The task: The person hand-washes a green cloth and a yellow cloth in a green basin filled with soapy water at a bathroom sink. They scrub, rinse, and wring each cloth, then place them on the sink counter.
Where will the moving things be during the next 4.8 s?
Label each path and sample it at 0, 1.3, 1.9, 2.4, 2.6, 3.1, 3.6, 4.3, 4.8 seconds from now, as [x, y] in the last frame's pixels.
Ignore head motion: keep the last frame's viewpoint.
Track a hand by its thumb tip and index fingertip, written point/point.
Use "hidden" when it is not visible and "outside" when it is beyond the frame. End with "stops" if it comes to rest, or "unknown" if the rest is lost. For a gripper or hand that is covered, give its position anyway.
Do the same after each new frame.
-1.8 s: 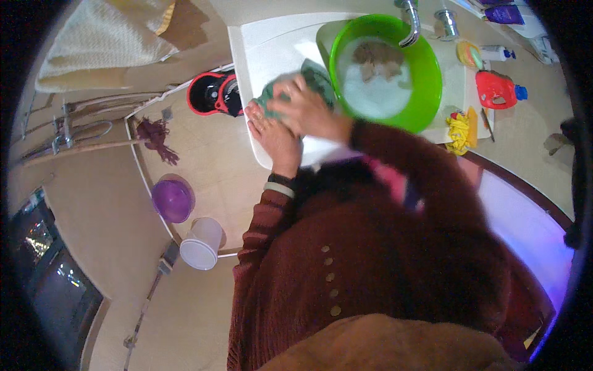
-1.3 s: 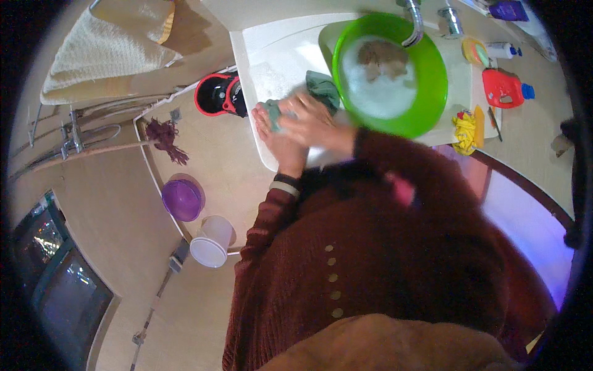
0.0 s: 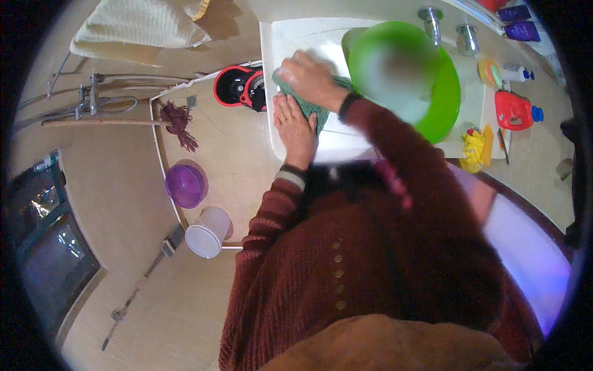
green cloth: [313, 104] [299, 109] [313, 96] [312, 105] [301, 86] [309, 104] [308, 104] [301, 105] [301, 74]
left hand: [313, 115]/[288, 96] [317, 123]/[297, 102] [318, 124]/[295, 106] [317, 123]/[290, 105] [316, 121]/[289, 103] [317, 124]/[289, 104] [316, 123]/[294, 105] [322, 128]/[303, 108] [316, 121]/[283, 100]
right hand: [278, 75]/[282, 68] [294, 132]/[287, 122] [284, 111]/[283, 101] [278, 93]/[278, 81] [278, 64]/[271, 47] [282, 88]/[287, 83] [283, 96]/[286, 90] [297, 119]/[298, 115] [280, 69]/[284, 57]

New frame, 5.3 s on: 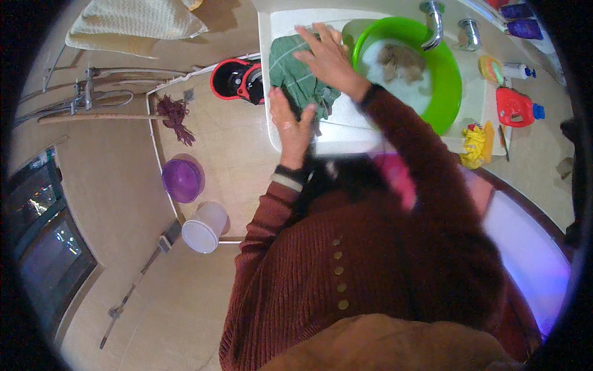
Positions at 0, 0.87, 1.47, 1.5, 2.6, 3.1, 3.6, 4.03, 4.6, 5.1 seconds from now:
green cloth: [298, 74] [307, 112] [307, 107] [307, 107] [303, 103] [310, 64] [299, 71] [301, 99] [299, 81] [297, 76]
left hand: [311, 108]/[277, 89] [318, 119]/[287, 99] [320, 125]/[292, 102] [320, 125]/[291, 101] [318, 116]/[299, 96] [312, 114]/[289, 92] [306, 104]/[276, 87] [315, 113]/[280, 91] [316, 112]/[284, 90] [317, 111]/[285, 89]
right hand: [297, 64]/[295, 41] [306, 133]/[302, 125] [285, 99]/[288, 91] [283, 91]/[284, 82] [297, 119]/[301, 113] [303, 27]/[305, 18] [296, 69]/[297, 43] [296, 115]/[283, 101] [288, 104]/[283, 92] [285, 91]/[287, 80]

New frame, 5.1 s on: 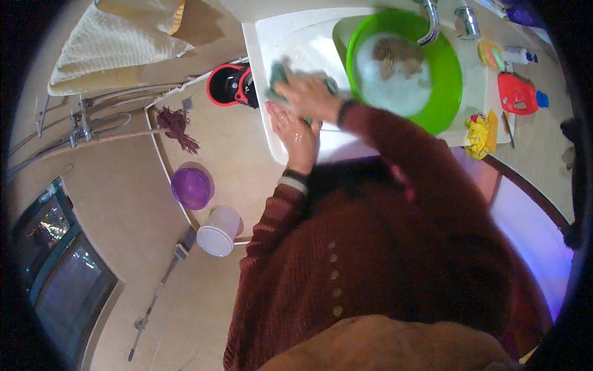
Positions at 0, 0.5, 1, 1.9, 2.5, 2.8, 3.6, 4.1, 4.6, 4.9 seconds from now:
green cloth: [292, 85] [287, 83] [290, 59] [280, 57] stops
beige cloth: [397, 57] [397, 57] [397, 57] [370, 68] [387, 82] [382, 62] [366, 92] [384, 68] [364, 76] [380, 70]
left hand: [316, 117]/[281, 99] [317, 113]/[280, 95] [316, 120]/[304, 92] [377, 81]/[369, 80] [378, 71]/[381, 65] [379, 89]/[358, 78] [352, 74]/[358, 75] [373, 77]/[364, 68] [364, 76]/[359, 75] [373, 75]/[374, 69]
right hand: [281, 102]/[282, 91] [277, 99]/[280, 86] [324, 45]/[331, 16] [374, 75]/[372, 71] [386, 79]/[386, 81] [396, 52]/[393, 43] [376, 94]/[372, 87] [380, 51]/[384, 49] [369, 80]/[366, 70] [372, 84]/[372, 82]

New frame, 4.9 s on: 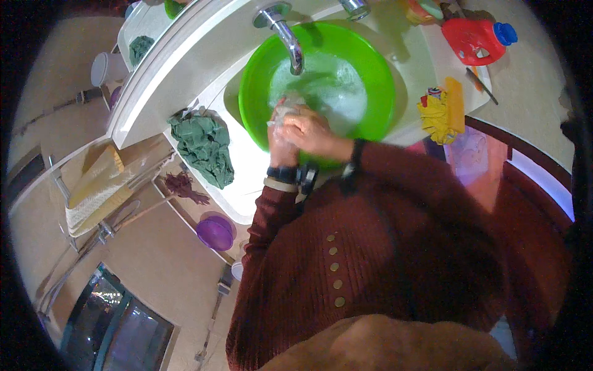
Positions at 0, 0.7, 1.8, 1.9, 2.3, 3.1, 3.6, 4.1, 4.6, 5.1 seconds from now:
beige cloth: [287, 109] [300, 103] [292, 94] [290, 97] [294, 114] [290, 121] [294, 108] [290, 101] [297, 114] [290, 99]
left hand: [287, 114]/[289, 105] [286, 120]/[281, 117] [284, 119]/[283, 112] [284, 117]/[286, 111] [286, 112]/[290, 99] [281, 117]/[285, 111] [287, 116]/[284, 103] [284, 118]/[283, 113] [285, 112]/[290, 102] [287, 117]/[277, 113]
right hand: [282, 131]/[284, 126] [305, 100]/[300, 86] [301, 98]/[297, 83] [300, 102]/[300, 91] [282, 117]/[290, 119] [290, 129]/[288, 120] [286, 92]/[292, 88] [299, 104]/[294, 87] [279, 101]/[290, 102] [307, 102]/[300, 85]

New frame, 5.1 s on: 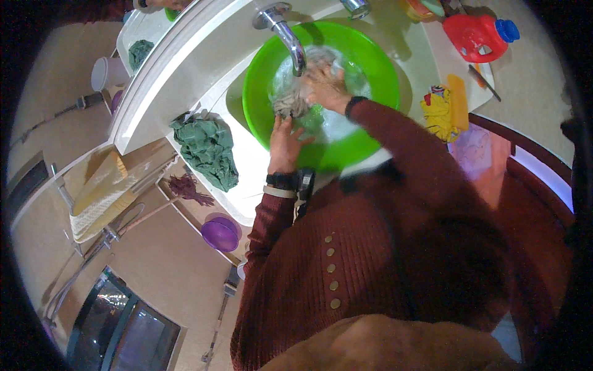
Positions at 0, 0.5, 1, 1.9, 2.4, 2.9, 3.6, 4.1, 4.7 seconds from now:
beige cloth: [293, 100] [291, 115] [298, 103] [298, 95] [308, 125] [320, 124] [319, 126] [321, 139] [310, 134]
left hand: [290, 118]/[280, 114] [289, 114]/[293, 102] [290, 120]/[282, 112] [289, 121]/[281, 110] [290, 118]/[304, 110] [320, 124]/[327, 107] [336, 124]/[334, 112] [349, 138]/[349, 130] [330, 130]/[309, 122]
right hand: [309, 102]/[303, 85] [279, 122]/[290, 122] [306, 112]/[294, 93] [312, 74]/[312, 65] [312, 128]/[299, 106] [325, 93]/[308, 85] [320, 102]/[311, 91] [310, 110]/[309, 113] [292, 115]/[296, 111]

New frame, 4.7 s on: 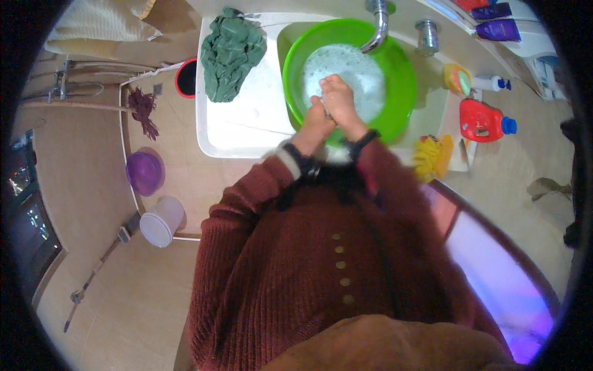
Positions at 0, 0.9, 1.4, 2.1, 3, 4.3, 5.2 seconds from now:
beige cloth: [326, 104] [234, 110] stops
green plastic basin: [349, 83] [353, 88] [357, 96] [243, 126] [169, 252] [144, 269] [141, 266]
left hand: [336, 115]/[322, 99] [309, 129]/[298, 119] [329, 140]/[308, 137] [216, 219]/[197, 207] [194, 276]/[193, 275] [147, 286]/[150, 288] [144, 285]/[145, 288]
right hand: [319, 82]/[321, 83] [395, 134]/[393, 119] [410, 143]/[407, 126] [337, 155]/[335, 129] [197, 182]/[199, 169] [179, 183]/[183, 171] [200, 184]/[204, 171]

